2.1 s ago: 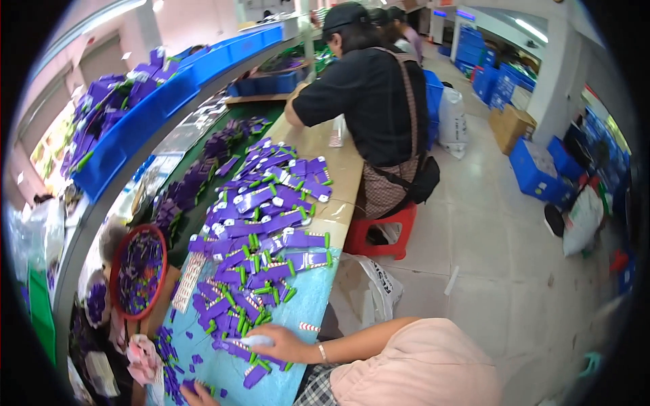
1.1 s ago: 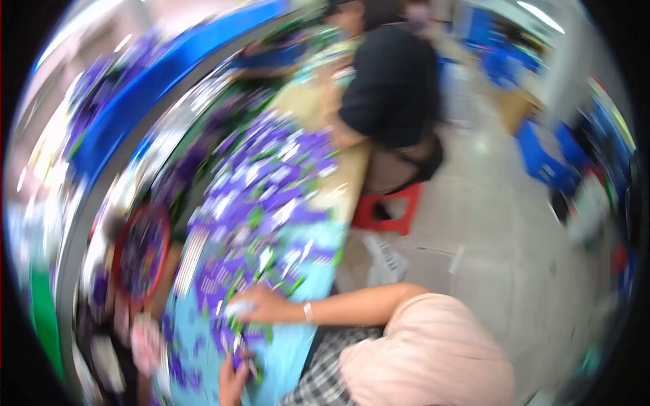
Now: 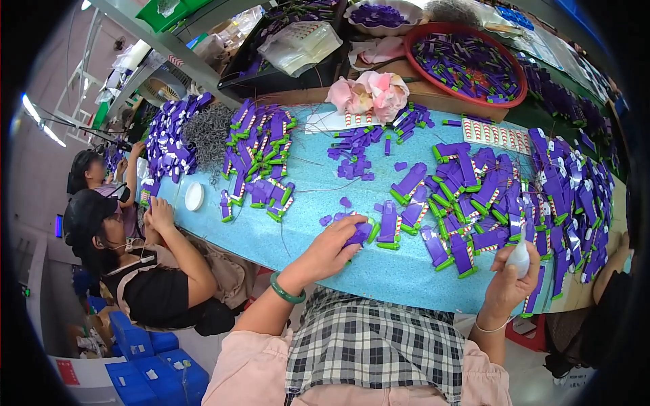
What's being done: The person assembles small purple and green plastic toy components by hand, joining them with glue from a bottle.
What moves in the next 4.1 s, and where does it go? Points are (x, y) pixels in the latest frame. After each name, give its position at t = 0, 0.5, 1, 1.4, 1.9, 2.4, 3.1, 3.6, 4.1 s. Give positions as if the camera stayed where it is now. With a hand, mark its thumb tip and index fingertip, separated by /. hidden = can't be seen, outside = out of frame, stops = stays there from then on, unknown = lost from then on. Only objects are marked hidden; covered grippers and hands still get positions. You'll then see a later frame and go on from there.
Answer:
small white glue bottle: (519, 258) (499, 264) (516, 267) (512, 267) (442, 263) (426, 254) (420, 245) (421, 250) (422, 252)
bunch of purple and green toy parts: (361, 233) (343, 215) (339, 219) (373, 241) (366, 229) (366, 233) (372, 231) stops
left hand: (357, 248)/(357, 235) (349, 235)/(341, 224) (353, 232)/(350, 220) (371, 264)/(368, 252) (368, 241)/(358, 215) (376, 242)/(383, 219) (379, 248)/(389, 228) (385, 245)/(389, 221) (385, 248)/(392, 223)
right hand: (512, 266)/(523, 241) (488, 272)/(500, 246) (505, 275)/(516, 251) (504, 278)/(514, 249) (429, 272)/(442, 249) (416, 260)/(424, 238) (408, 244)/(413, 227) (409, 248)/(415, 232) (409, 250)/(416, 234)

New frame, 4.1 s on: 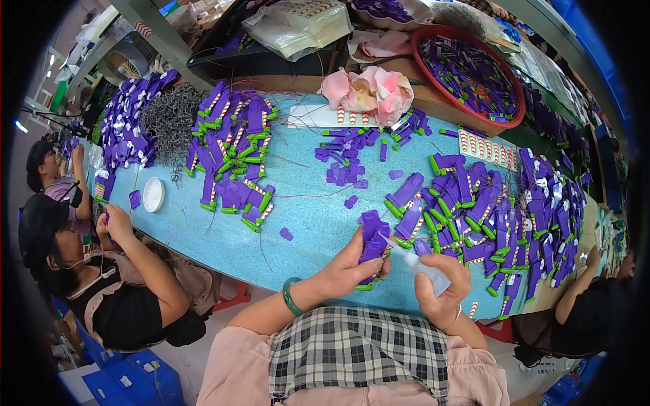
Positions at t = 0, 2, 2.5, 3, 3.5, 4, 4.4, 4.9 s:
small white glue bottle: (430, 275) (423, 282) (419, 284) (413, 278) (442, 275) (468, 284) (489, 295) (492, 300)
bunch of purple and green toy parts: (373, 244) (359, 229) (364, 229) (358, 221) (220, 93) hidden hidden hidden
bunch of purple and green toy parts: hidden hidden hidden hidden hidden (409, 186) (382, 172) (402, 223)
left hand: (383, 264)/(389, 237) (375, 248)/(375, 216) (376, 245)/(372, 211) (371, 239)/(367, 208) (224, 101)/(214, 92) (397, 191)/(400, 169) (394, 184)/(389, 168) (396, 237)/(397, 218)
right hand: (416, 272)/(424, 257) (411, 282)/(415, 267) (407, 284)/(411, 269) (405, 279)/(410, 264) (431, 277)/(439, 261) (457, 284)/(468, 270) (478, 294)/(488, 281) (483, 300)/(492, 286)

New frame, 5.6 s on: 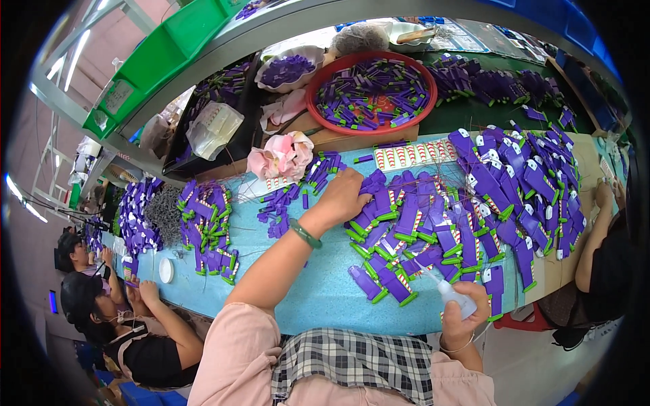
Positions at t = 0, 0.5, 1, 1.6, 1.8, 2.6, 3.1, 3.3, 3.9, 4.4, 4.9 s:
small white glue bottle: (457, 301) (416, 301) (347, 287) (342, 285) (345, 289) (337, 291) (335, 291) (335, 294) (337, 296) (329, 293) (328, 297)
bunch of purple and green toy parts: (370, 186) (321, 217) (305, 274) (302, 271) (309, 269) (309, 275) (309, 272) (309, 267) (297, 266) (291, 265) (296, 263)
left hand: (367, 198)/(359, 184) (332, 228)/(327, 212) (308, 279)/(321, 265) (306, 278)/(316, 263) (315, 279)/(320, 262) (312, 283)/(324, 269) (313, 284)/(322, 267) (315, 279)/(319, 263) (305, 277)/(312, 255) (299, 276)/(305, 252) (307, 273)/(300, 247)
right hand: (446, 304)/(456, 288) (403, 303)/(412, 287) (338, 287)/(339, 273) (335, 286)/(335, 271) (340, 289)/(338, 275) (331, 293)/(330, 277) (328, 292)/(329, 278) (327, 294)/(329, 280) (329, 295)/(331, 281) (323, 293)/(321, 280) (323, 298)/(321, 284)

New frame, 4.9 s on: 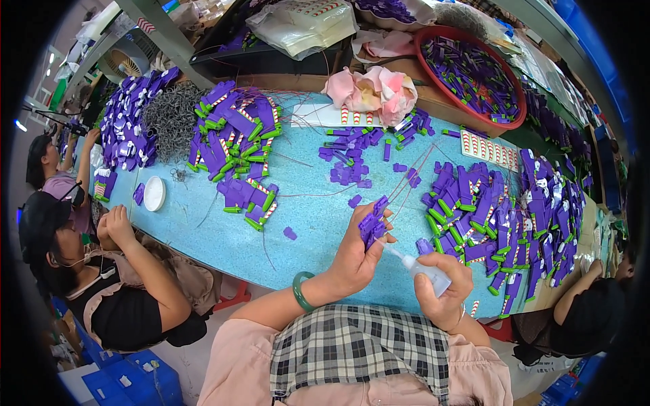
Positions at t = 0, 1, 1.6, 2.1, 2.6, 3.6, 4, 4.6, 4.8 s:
small white glue bottle: (429, 276) (466, 278) (491, 298) (494, 294) (491, 294) (467, 276) (452, 263) (445, 265) (443, 263)
bunch of purple and green toy parts: (373, 224) (238, 91) hidden hidden hidden hidden hidden hidden hidden
bunch of purple and green toy parts: hidden hidden (459, 179) (409, 192) (415, 219) (404, 248) (399, 260) (381, 239) (380, 239)
left hand: (384, 240)/(383, 208) (250, 91)/(241, 70) (460, 190)/(458, 159) (413, 199)/(415, 186) (410, 233)/(412, 213) (412, 255)/(415, 247) (407, 268)/(416, 254) (388, 250)/(395, 234) (387, 251)/(394, 233)
right hand: (418, 276)/(423, 260) (456, 276)/(467, 263) (481, 295)/(491, 284) (485, 293)/(495, 282) (484, 291)/(492, 281) (456, 275)/(467, 262) (442, 265)/(448, 248) (433, 262)/(443, 247) (431, 262)/(441, 248)

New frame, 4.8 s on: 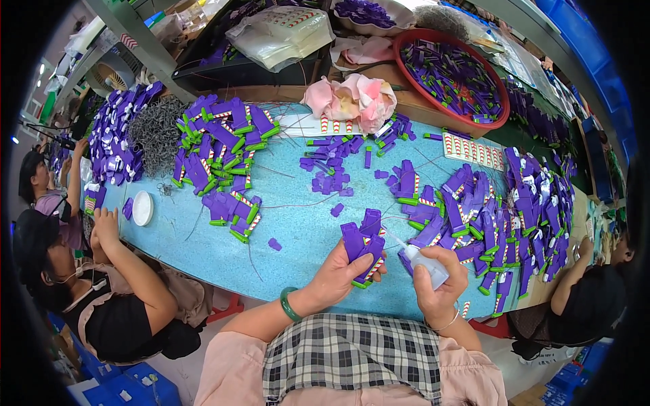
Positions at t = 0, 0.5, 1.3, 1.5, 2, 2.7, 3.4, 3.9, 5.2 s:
small white glue bottle: (428, 267) (425, 264) (427, 268) (426, 273) (418, 271) (413, 276) (420, 273) (419, 277) (444, 273)
bunch of purple and green toy parts: (364, 246) (365, 244) (368, 240) (371, 243) (370, 246) (371, 234) (348, 234) (352, 234) hidden
left hand: (371, 257)/(378, 239) (372, 258)/(375, 236) (372, 256)/(370, 231) (374, 252)/(378, 230) (376, 260)/(381, 239) (374, 250)/(371, 225) (358, 248)/(362, 225) (362, 247)/(353, 221) (308, 130)/(296, 115)
right hand: (416, 266)/(424, 252) (414, 263)/(422, 250) (415, 266)/(423, 253) (419, 272)/(423, 257) (406, 271)/(413, 255) (401, 273)/(408, 259) (408, 271)/(414, 257) (407, 275)/(412, 260) (434, 273)/(442, 259)

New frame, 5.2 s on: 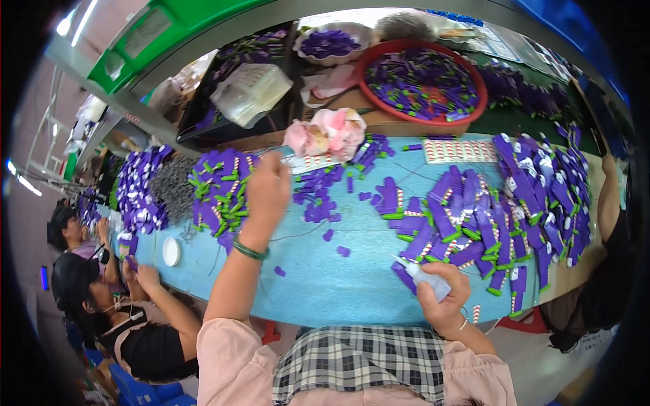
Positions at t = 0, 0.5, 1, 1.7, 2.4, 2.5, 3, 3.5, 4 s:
small white glue bottle: (430, 282) (469, 295) (509, 299) (491, 303) (476, 299) (482, 299) (470, 304) (443, 304) (415, 277)
bunch of purple and green toy parts: hidden (393, 192) (420, 236) (420, 228) (379, 239) (380, 251) (377, 242) (375, 248) (362, 259)
left hand: (292, 169)/(280, 159) (394, 202)/(391, 172) (411, 244)/(411, 226) (417, 236)/(418, 217) (392, 277)/(392, 265) (379, 281)/(380, 268) (381, 271)/(378, 257) (375, 270)/(375, 253) (366, 277)/(372, 256)
right hand: (419, 283)/(425, 269) (457, 293)/(467, 281) (503, 303)/(510, 286) (483, 304)/(492, 288) (469, 303)/(476, 286) (472, 304)/(479, 285) (458, 307)/(467, 291) (432, 305)/(439, 290) (405, 278)/(408, 263)

